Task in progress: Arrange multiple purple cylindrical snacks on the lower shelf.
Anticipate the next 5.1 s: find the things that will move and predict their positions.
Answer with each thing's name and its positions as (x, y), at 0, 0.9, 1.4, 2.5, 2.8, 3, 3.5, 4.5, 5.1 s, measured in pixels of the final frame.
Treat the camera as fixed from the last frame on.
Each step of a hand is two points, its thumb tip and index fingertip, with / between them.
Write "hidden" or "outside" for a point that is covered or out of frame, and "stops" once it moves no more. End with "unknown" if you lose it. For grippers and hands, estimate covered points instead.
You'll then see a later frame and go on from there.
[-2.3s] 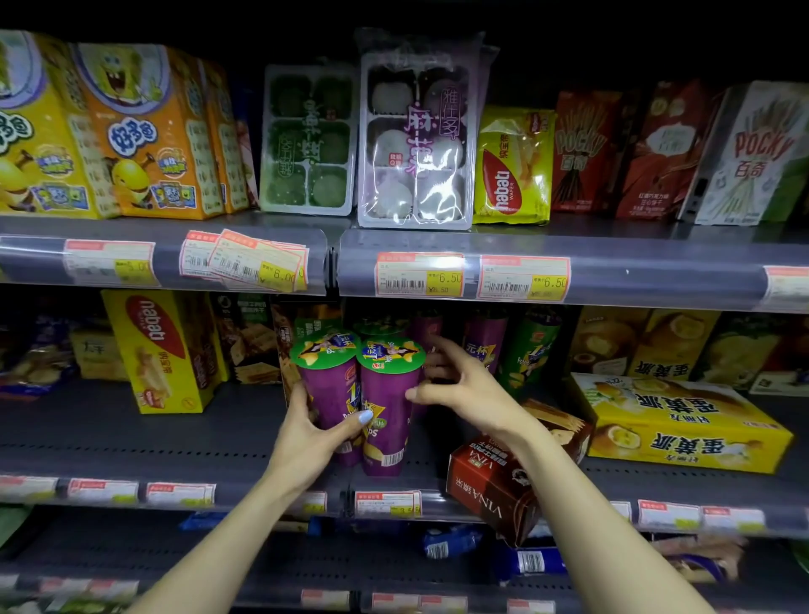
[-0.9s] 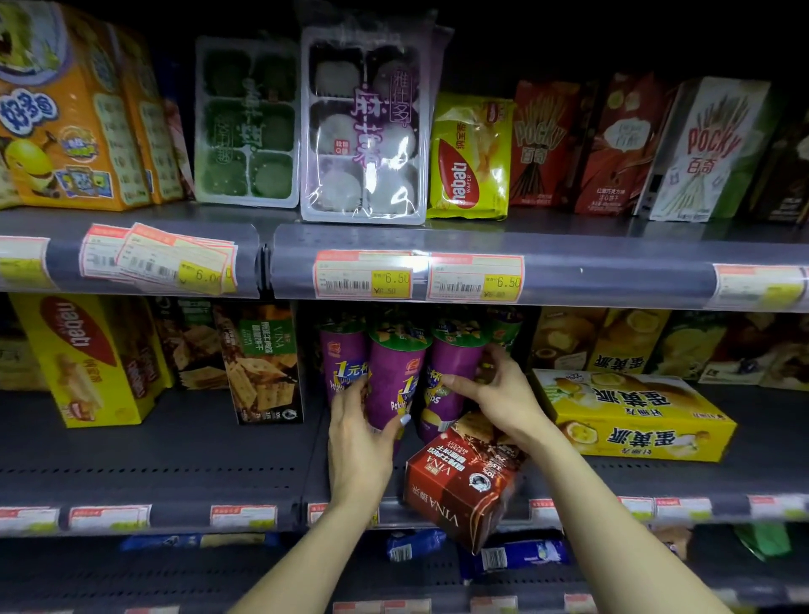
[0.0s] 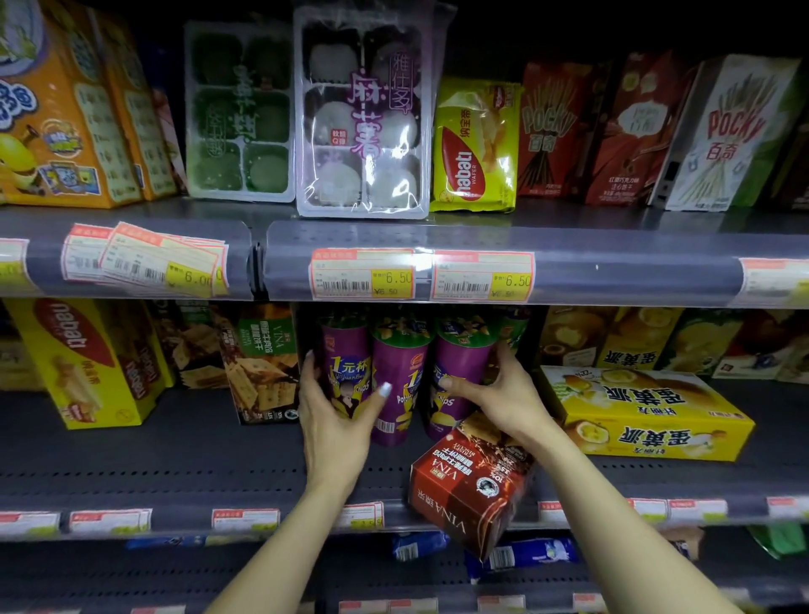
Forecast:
purple snack cup with green lid: (459, 375) (456, 381) (455, 382) (466, 377) (463, 377) (451, 390) stops
purple snack cup with green lid: (346, 367) (332, 388) stops
left hand: (391, 385)/(314, 347) (363, 403)/(329, 356) (371, 408)/(320, 352) (376, 417)/(310, 365) (382, 420)/(311, 369) (371, 409)/(327, 368) (357, 407)/(323, 368) (348, 404)/(318, 365) (350, 402)/(320, 362)
right hand: (437, 381)/(466, 341) (456, 391)/(470, 347) (437, 391)/(468, 345) (449, 380)/(471, 340) (454, 351)/(491, 306) (410, 360)/(416, 301) (385, 365)/(410, 333) (385, 347)/(410, 291) (383, 343)/(422, 294)

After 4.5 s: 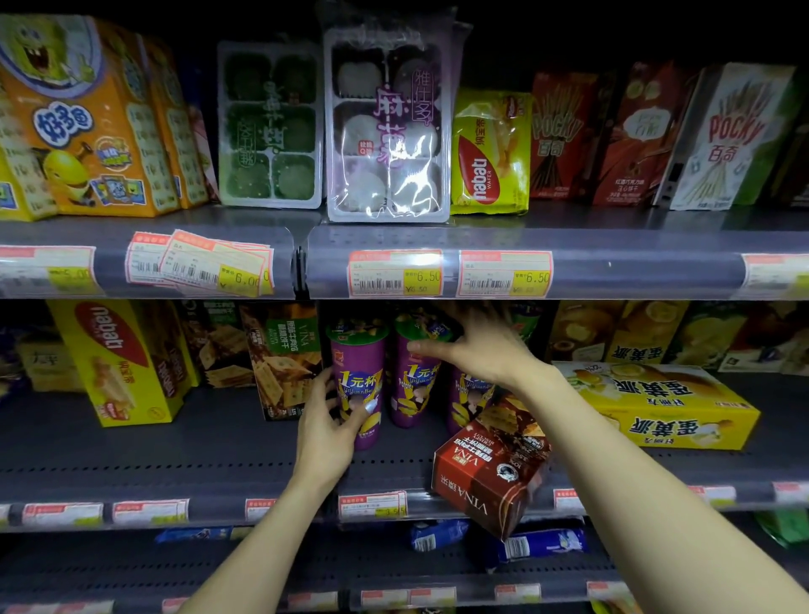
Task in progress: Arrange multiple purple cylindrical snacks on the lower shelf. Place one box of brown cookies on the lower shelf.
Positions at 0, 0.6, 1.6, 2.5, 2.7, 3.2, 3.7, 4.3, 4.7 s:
brown VINA cookie box: (493, 466) (493, 466) (493, 466) (493, 466) (493, 466) (494, 459) (492, 455) (421, 515) (192, 530)
left hand: (371, 399)/(341, 362) (372, 396)/(342, 360) (367, 401)/(334, 362) (378, 412)/(334, 366) (353, 422)/(303, 379) (288, 463)/(269, 426) (231, 474)/(230, 440) (228, 467)/(233, 436) (156, 462)/(183, 433)
right hand: (407, 343)/(428, 291) (406, 339)/(439, 293) (397, 347)/(424, 315) (459, 343)/(469, 326) (493, 374)/(498, 347) (486, 442)/(512, 411) (484, 440)/(522, 462) (405, 521)/(470, 525) (165, 572)/(247, 503)

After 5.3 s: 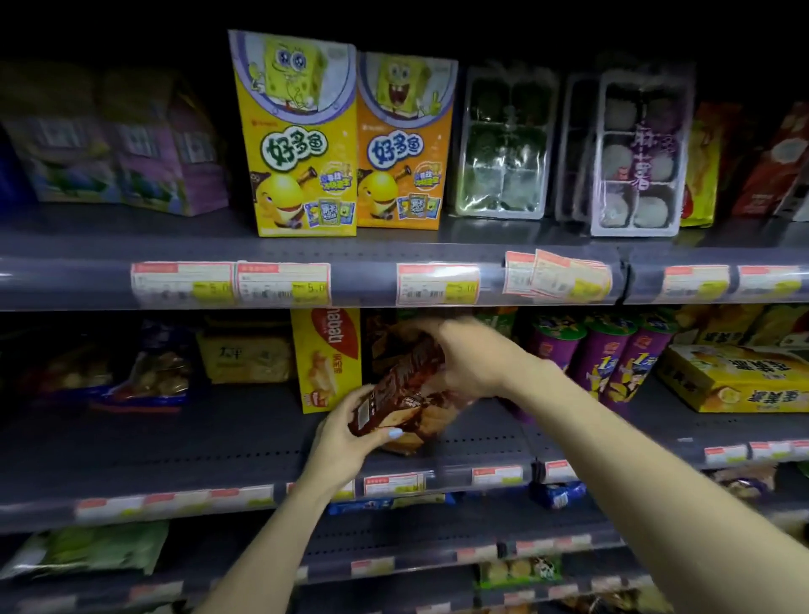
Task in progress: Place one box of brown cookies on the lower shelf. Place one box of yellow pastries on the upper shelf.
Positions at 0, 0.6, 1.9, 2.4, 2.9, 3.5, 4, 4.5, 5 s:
brown VINA cookie box: (411, 399) (417, 379) (399, 354) stops
yellow egg-yolk pie box: (740, 377) (740, 377) (740, 377) (740, 377) (740, 377) (706, 385) (719, 377) (751, 372) (769, 363)
left hand: (401, 429)/(379, 385) (399, 447)/(374, 401) (315, 472)/(314, 427) (343, 471)/(324, 431) (692, 462)/(633, 418) (750, 437)/(692, 386) (766, 377)/(720, 350) (779, 372)/(727, 352) outside/(775, 357)
right hand: (424, 387)/(403, 317) (376, 410)/(443, 370) (409, 378)/(424, 371) (429, 399)/(434, 387) (713, 436)/(708, 431) outside outside outside outside

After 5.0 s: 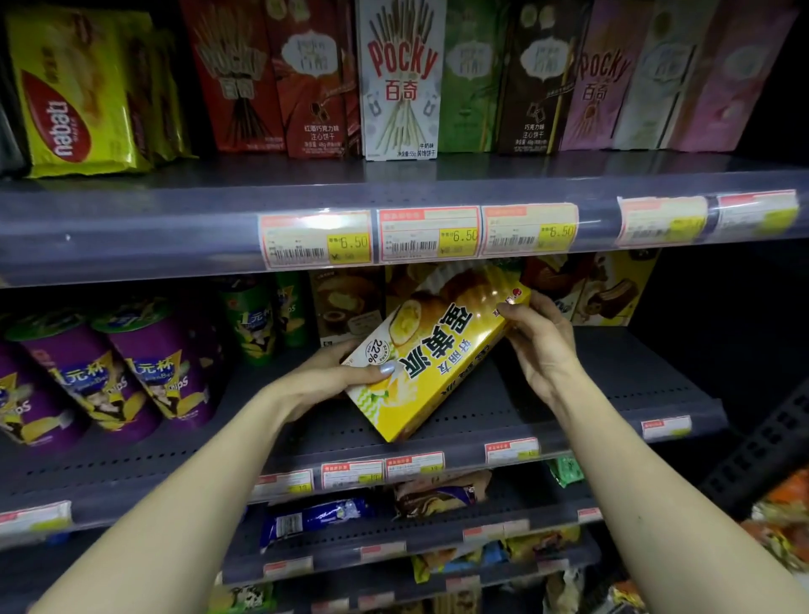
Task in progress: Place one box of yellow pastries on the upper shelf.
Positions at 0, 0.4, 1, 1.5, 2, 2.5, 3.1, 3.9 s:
yellow egg-yolk pie box: (434, 351) (448, 345) (435, 330) (429, 321) (432, 318) (431, 317) (423, 320) hidden
left hand: (395, 369)/(390, 346) (407, 367)/(400, 350) (421, 365)/(397, 322) (421, 352)/(406, 330) (422, 342)/(406, 326) (415, 342)/(402, 325) (276, 428)/(281, 408) outside
right hand: (495, 312)/(506, 291) (482, 315)/(532, 309) (449, 310)/(475, 275) (438, 323)/(461, 281) (445, 321)/(466, 276) (444, 321)/(464, 277) (367, 400)/(379, 387) outside

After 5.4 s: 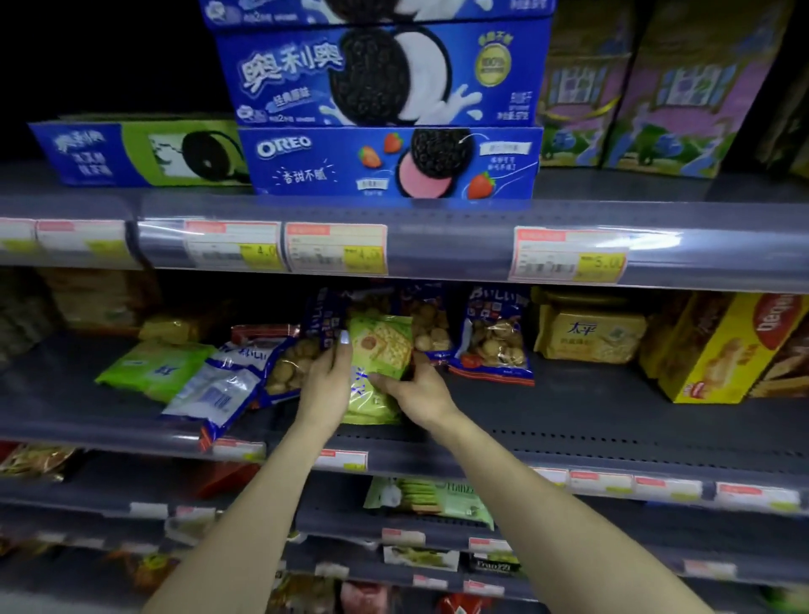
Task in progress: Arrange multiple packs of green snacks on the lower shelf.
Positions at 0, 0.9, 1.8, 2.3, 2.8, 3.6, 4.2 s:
pale green cracker pack: (375, 367) (545, 368) (544, 365) (540, 358) (544, 359) (578, 358) (627, 353)
bright green cracker pack: (155, 368) (142, 365) (151, 363) (149, 346) (146, 325) (419, 336) (538, 353)
left hand: (345, 334)/(362, 355) (202, 351)/(169, 338) (181, 354)/(119, 386) unknown
right hand: (367, 374)/(392, 355) (561, 395)/(571, 359) (551, 375)/(588, 346) (541, 375)/(586, 347) (538, 369)/(581, 342) (567, 365)/(582, 367) (601, 375)/(595, 381)

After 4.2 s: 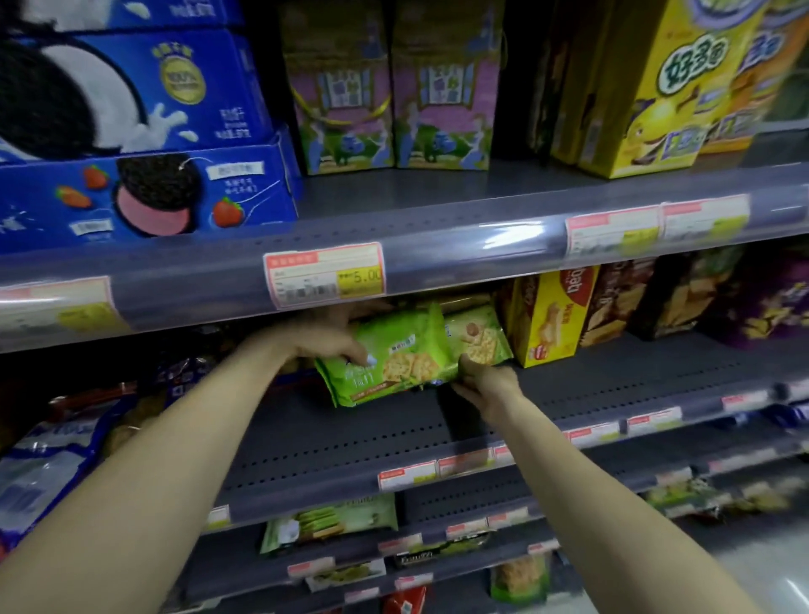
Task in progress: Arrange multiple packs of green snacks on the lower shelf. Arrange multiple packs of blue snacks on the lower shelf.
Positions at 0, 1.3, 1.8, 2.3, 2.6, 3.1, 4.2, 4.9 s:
bright green cracker pack: (386, 356) (467, 368) stops
blue bag of round biscuits: (44, 475) (44, 475) (53, 467) (38, 469) (54, 454) (198, 406) (265, 397) (257, 382)
blue bag of round biscuits: (163, 420) (163, 420) (163, 420) (166, 412) (187, 405) (279, 389) (336, 373) (348, 377)
left hand: (378, 366)/(389, 312) (405, 362)/(399, 320) (73, 437)/(35, 431) (70, 454)/(56, 455) (62, 441)/(43, 424) (197, 396)/(185, 382) (255, 369)/(260, 351) (257, 355)/(236, 333)
right hand: (458, 359)/(456, 365) (481, 359)/(521, 349) (220, 402)/(247, 406) (204, 400)/(231, 389) (236, 374)/(250, 356) (282, 379)/(301, 353) (335, 368)/(362, 340) (364, 353)/(377, 324)

